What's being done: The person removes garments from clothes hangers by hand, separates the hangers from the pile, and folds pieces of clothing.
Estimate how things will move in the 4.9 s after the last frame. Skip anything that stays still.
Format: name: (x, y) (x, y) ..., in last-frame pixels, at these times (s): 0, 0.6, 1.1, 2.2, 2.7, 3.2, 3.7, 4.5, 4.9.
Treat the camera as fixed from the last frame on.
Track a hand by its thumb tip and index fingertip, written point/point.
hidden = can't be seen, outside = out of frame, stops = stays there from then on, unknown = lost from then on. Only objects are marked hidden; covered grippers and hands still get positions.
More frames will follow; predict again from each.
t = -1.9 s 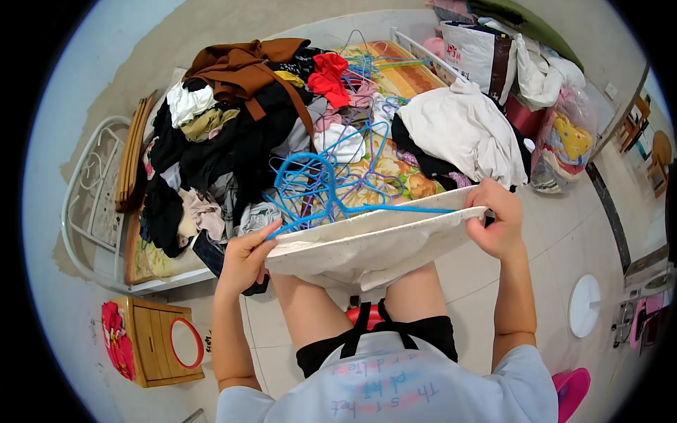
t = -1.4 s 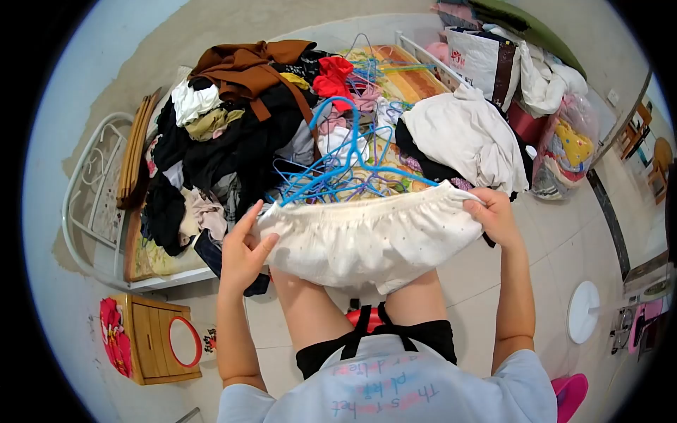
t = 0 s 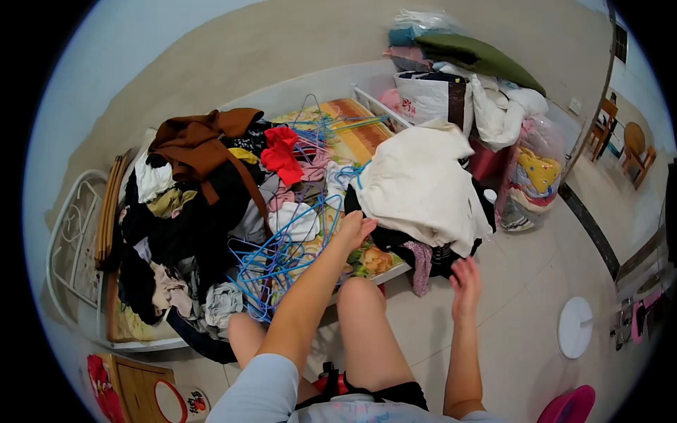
khaki shirt: (171, 202) (171, 202) (171, 202) (147, 230) (174, 261) (198, 388) (279, 376) (255, 373) (253, 363)
left hand: (362, 209)/(368, 209) (253, 249)/(255, 244) (189, 269)/(180, 265) (164, 270)/(173, 261) (186, 283)/(178, 272) (204, 389)/(214, 384) (258, 368)/(247, 349) (215, 361)/(222, 352) (217, 343)/(222, 333)
right hand: (471, 269)/(472, 257) (347, 273)/(342, 271) (209, 242)/(206, 235) (171, 261)/(174, 261) (235, 348)/(229, 337) (211, 383)/(190, 360) (276, 346)/(288, 352) (290, 273)/(303, 272) (271, 254)/(280, 248)

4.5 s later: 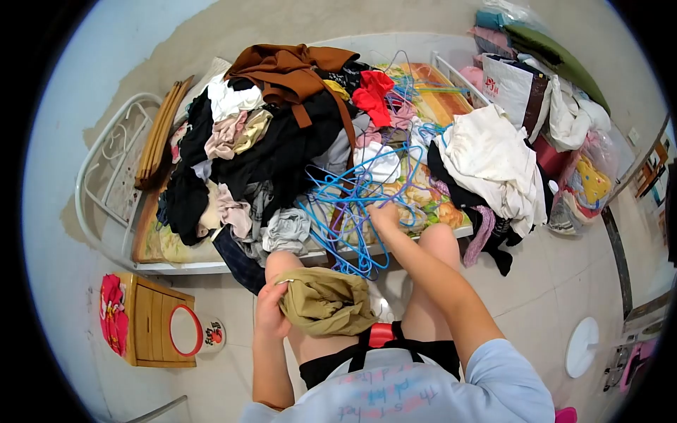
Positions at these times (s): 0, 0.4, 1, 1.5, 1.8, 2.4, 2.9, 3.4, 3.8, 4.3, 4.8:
khaki shirt: (326, 301) (328, 290) (319, 265) (351, 273) (350, 280) (337, 284) (314, 291) (297, 282) (295, 271) (322, 273) (275, 279)
purple plastic hanger: hidden (384, 173) (392, 163) (377, 170) (367, 165) (349, 169) (317, 173) (282, 185) (372, 220) (321, 250) (259, 255)
left hand: (284, 283)/(295, 274) (292, 263)/(302, 253) (281, 223)/(293, 217) (338, 239)/(345, 233) (336, 247)/(339, 239) (310, 257)/(316, 248) (276, 267)/(284, 262) (250, 252)/(261, 245) (245, 240)/(253, 228) (297, 251)/(303, 231) (211, 251)/(220, 220)
right hand: (368, 209)/(379, 212) (372, 180)/(379, 178) (395, 198)/(389, 179) (375, 210)/(370, 194) (357, 221)/(353, 213) (341, 227)/(342, 224) (305, 208)/(298, 207) (345, 213)/(336, 209) (466, 223)/(454, 211) (395, 242)/(383, 231) (318, 263)/(318, 253)

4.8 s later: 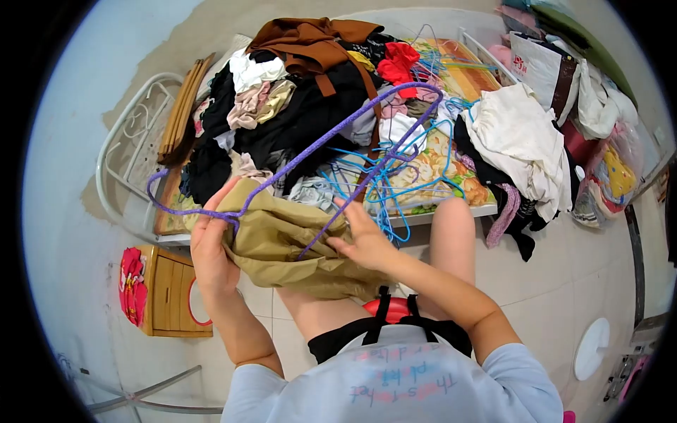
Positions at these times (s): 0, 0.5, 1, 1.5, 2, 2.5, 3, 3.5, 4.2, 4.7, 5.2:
khaki shirt: (291, 243) (349, 238) (368, 242) (363, 249) (348, 265) (331, 255) (379, 234) (389, 236) (401, 243) (421, 245) (436, 226)
purple plastic hanger: (275, 217) (300, 230) (331, 223) (330, 219) (318, 224) (311, 221) (333, 221) (333, 212) (385, 220) (448, 219) (519, 192)
left hand: (226, 212)/(236, 181) (247, 223)/(269, 194) (275, 206)/(289, 209) (296, 206)/(290, 212) (275, 205)/(287, 212) (266, 201)/(279, 215) (291, 208)/(297, 219) (310, 205)/(309, 216) (330, 228)/(321, 235) (360, 251)/(353, 249) (349, 238)/(342, 208)
right hand: (337, 230)/(338, 220) (424, 192)/(405, 181) (449, 206)/(438, 196) (504, 186)/(500, 205) (407, 222)/(397, 214) (384, 243)/(383, 236) (482, 191)/(473, 200) (493, 203)/(485, 188) (475, 225)/(487, 220) (478, 220)/(487, 215) (542, 200)/(544, 197)

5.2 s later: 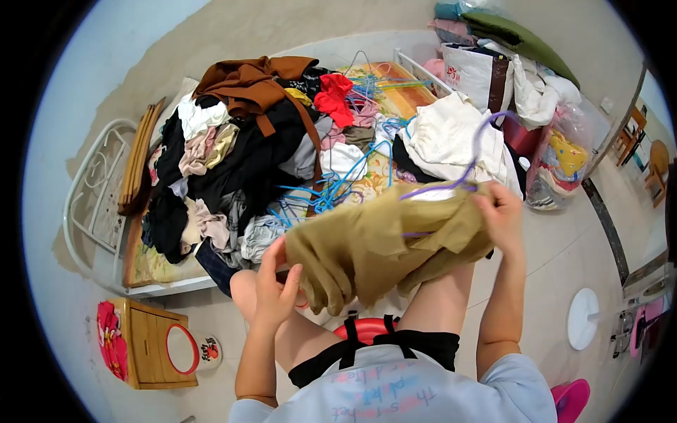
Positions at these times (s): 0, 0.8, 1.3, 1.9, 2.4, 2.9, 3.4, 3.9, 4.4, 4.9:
khaki shirt: (381, 243) (434, 187) (460, 151) (496, 124) (463, 161) stops
purple plastic hanger: (450, 196) (416, 137) (472, 80) (453, 52) hidden hidden hidden hidden hidden hidden
tangle of blue hangers: (323, 194) (323, 194) (323, 194) (323, 194) (323, 194) (323, 194) (323, 194) (312, 215) (296, 221) (318, 217)
left hand: (297, 266)/(286, 240) (386, 243)/(384, 231) (443, 147)/(447, 141) (435, 94)/(442, 93) (403, 149)/(401, 149) (373, 191)/(375, 186) (281, 219)/(282, 213) (316, 229)/(305, 214) (298, 216)/(296, 208) (222, 189)/(218, 187)
right hand: (477, 197)/(479, 194) (390, 188)/(395, 173) (441, 212)/(418, 207) (501, 168)/(499, 165) (444, 196)/(451, 192) (434, 187)/(440, 186) (389, 196)/(386, 192) (358, 199)/(362, 192) (236, 163)/(232, 154) (232, 157)/(229, 154)

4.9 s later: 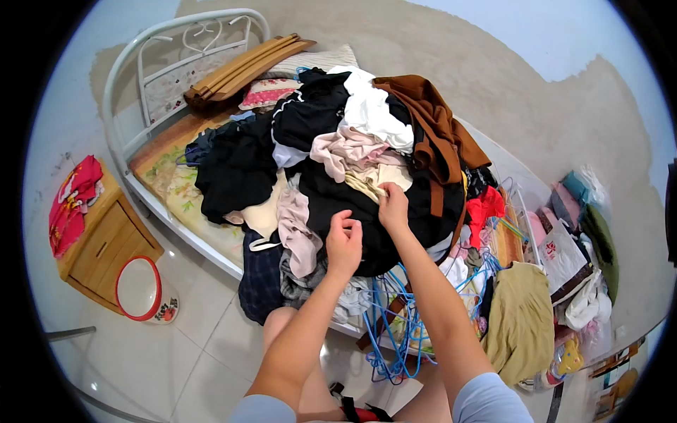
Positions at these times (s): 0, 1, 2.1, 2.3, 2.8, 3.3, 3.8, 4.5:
cream garment: (379, 180) (296, 210) (295, 229) stops
pale pink top: (345, 151) (358, 173) (434, 367) (431, 371) (360, 413) (355, 404) (352, 396) (404, 400)
light blue plastic hanger: hidden hidden hidden hidden hidden (456, 329) (478, 324) (464, 353)
left hand: (357, 224)/(350, 213) (293, 208)/(269, 206) (408, 343)/(417, 325) (374, 343)/(372, 324) (346, 361)/(362, 347) (360, 369)/(355, 345) (343, 358)/(350, 344) (413, 354)/(421, 351)
right hand: (382, 194)/(382, 187) (377, 191)/(377, 188) (481, 379)/(476, 385) (493, 388)/(496, 394) outside/(416, 418) (463, 331)/(469, 320) (494, 328)/(492, 326) (443, 381)/(440, 377)

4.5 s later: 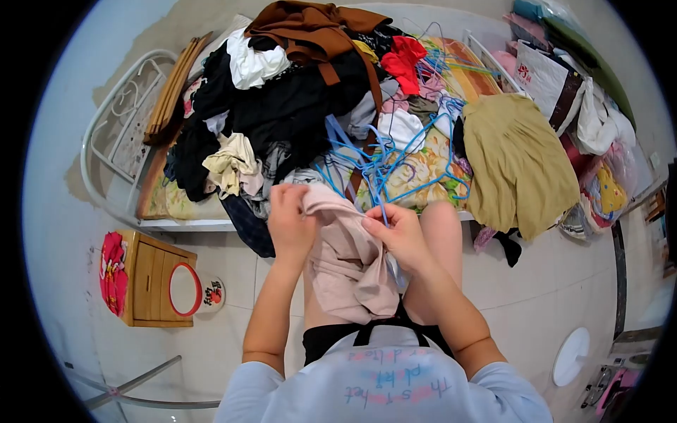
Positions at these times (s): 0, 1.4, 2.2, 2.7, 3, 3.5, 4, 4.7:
pale pink top: (347, 259) (355, 254) (357, 257) (362, 259) (365, 257) (339, 244) (371, 244) (375, 264)
light blue plastic hanger: (370, 185) (400, 215) (421, 264) (404, 253) (386, 233) (355, 197) (343, 195) (406, 232)
left hand: (313, 203)/(309, 195) (341, 206)/(341, 211) (323, 173)/(324, 176) (349, 199)/(349, 197) (332, 204)/(327, 189) (308, 203)/(312, 186) (287, 210)/(289, 194) (344, 246)/(354, 221)
right hand: (364, 223)/(365, 221) (404, 213)/(393, 217) (462, 295)/(438, 306) (417, 254)/(397, 265) (406, 247)/(388, 257) (385, 263)/(383, 251) (461, 237)/(467, 233) (437, 251)/(443, 245)

